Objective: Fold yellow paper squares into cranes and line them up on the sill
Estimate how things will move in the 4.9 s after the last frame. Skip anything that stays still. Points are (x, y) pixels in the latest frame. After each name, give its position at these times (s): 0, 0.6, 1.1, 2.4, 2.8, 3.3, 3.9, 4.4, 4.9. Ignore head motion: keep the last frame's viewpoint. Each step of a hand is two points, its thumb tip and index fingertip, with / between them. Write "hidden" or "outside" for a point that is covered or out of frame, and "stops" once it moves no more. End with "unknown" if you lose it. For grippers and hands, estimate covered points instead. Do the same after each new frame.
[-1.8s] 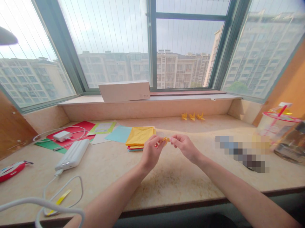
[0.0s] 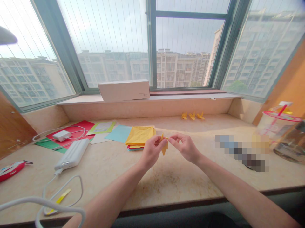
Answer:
yellow paper crane: (164, 144) (165, 145) (165, 145) (164, 146) (167, 142) (168, 139) (167, 136) (171, 139) (173, 137)
left hand: (168, 140)/(164, 146) (169, 141)/(165, 146) (168, 139)/(165, 145) (167, 140)/(164, 146) (169, 141)/(168, 144) (169, 141)/(167, 141) (168, 139)/(165, 143) (169, 140)/(168, 147) (169, 140)/(167, 147)
right hand: (170, 139)/(169, 142) (170, 140)/(170, 142) (170, 139)/(168, 143) (169, 141)/(168, 144) (173, 136)/(171, 139) (172, 134)/(171, 139) (176, 132)/(170, 139) (172, 135)/(168, 133) (179, 128)/(178, 126)

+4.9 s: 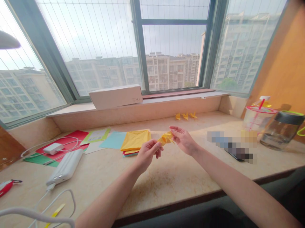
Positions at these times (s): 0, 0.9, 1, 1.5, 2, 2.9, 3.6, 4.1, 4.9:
yellow paper crane: (166, 139) (161, 139) (161, 137) (159, 141) (162, 143) (166, 140) (160, 138) (164, 145) (169, 130)
left hand: (162, 143)/(161, 149) (152, 135)/(153, 137) (149, 134)/(148, 134) (156, 138)/(155, 141) (159, 140)/(157, 143) (167, 147)/(167, 151) (163, 142)/(164, 148) (159, 140)/(158, 142) (158, 144)/(159, 148)
right hand: (171, 130)/(170, 128) (169, 138)/(167, 134) (170, 136)/(170, 133) (162, 151)/(164, 148) (164, 140)/(165, 142) (168, 133)/(168, 132) (170, 131)/(168, 131) (165, 139)/(163, 141) (171, 124)/(170, 126)

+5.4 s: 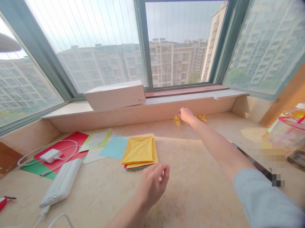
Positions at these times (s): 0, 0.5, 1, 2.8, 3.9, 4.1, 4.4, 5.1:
yellow paper square: (139, 149) (139, 149) (139, 149) hidden (166, 154) (167, 158) (163, 156) (168, 159)
right hand: (179, 116)/(179, 115) (178, 116)/(180, 116) (179, 117)/(180, 119) (175, 153)/(172, 153) (178, 150)/(176, 148) (180, 152)/(177, 152) (180, 151)/(176, 150) (176, 154)/(175, 140)

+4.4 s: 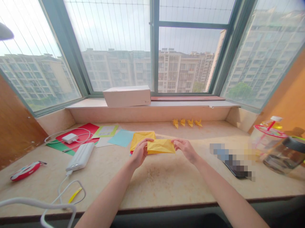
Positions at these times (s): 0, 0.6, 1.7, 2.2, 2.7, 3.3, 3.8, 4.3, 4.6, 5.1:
yellow paper square: (161, 146) (164, 150) (156, 141) (157, 142) (156, 140) (157, 141) (159, 142) (170, 151) (160, 143) (164, 141)
left hand: (149, 144)/(153, 141) (158, 149)/(156, 141) (159, 147)/(163, 146) (161, 150)/(164, 147) (161, 148)/(163, 147) (162, 150)/(164, 148) (163, 148)/(164, 152) (161, 142)/(167, 147) (158, 142)/(155, 134) (165, 149)/(167, 147)
right hand: (174, 143)/(171, 143) (170, 145)/(171, 135) (166, 155)/(160, 151) (168, 147)/(165, 149) (167, 148)/(164, 147) (167, 144)/(167, 140) (168, 144)/(167, 149) (168, 148)/(169, 142) (165, 154)/(162, 146) (170, 144)/(169, 145)

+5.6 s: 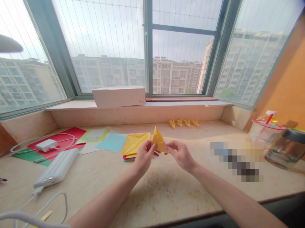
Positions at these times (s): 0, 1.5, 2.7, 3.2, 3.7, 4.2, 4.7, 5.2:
yellow paper square: (159, 141) (160, 151) (160, 151) (159, 150) (158, 149) (160, 149) (163, 147) (158, 153)
left hand: (159, 144)/(159, 146) (163, 149)/(163, 148) (161, 149)/(162, 148) (161, 151)/(159, 144) (161, 152)/(164, 147) (160, 151)/(162, 141) (156, 150)/(160, 139) (157, 149)/(157, 140)
right hand: (165, 147)/(165, 149) (163, 153)/(160, 145) (163, 152)/(160, 145) (164, 152)/(159, 146) (163, 154)/(158, 143) (163, 151)/(161, 141) (168, 146)/(163, 140) (166, 152)/(159, 146)

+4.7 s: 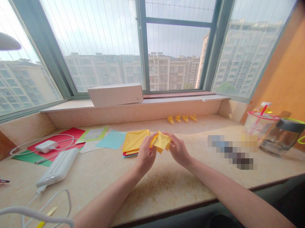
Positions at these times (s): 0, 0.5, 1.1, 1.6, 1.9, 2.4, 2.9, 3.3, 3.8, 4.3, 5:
yellow paper square: (161, 142) (156, 148) (163, 145) (162, 148) (162, 146) (161, 144) (161, 148) (161, 149) (164, 149) (163, 145) (157, 140)
left hand: (154, 146)/(158, 135) (155, 144)/(155, 136) (155, 145)/(157, 132) (159, 141)/(158, 139) (159, 142)/(159, 137) (158, 141)/(159, 140) (159, 141)/(159, 142) (161, 144)/(157, 150) (164, 147)/(163, 154) (164, 145)/(164, 145) (156, 139)/(156, 144)
right hand: (166, 141)/(161, 136) (164, 147)/(156, 141) (170, 143)/(161, 140) (170, 145)/(160, 145) (167, 143)/(164, 137) (167, 141)/(165, 139) (166, 140)/(166, 142) (164, 142)/(164, 143) (165, 140)/(164, 141) (168, 136)/(167, 138) (165, 147)/(163, 146)

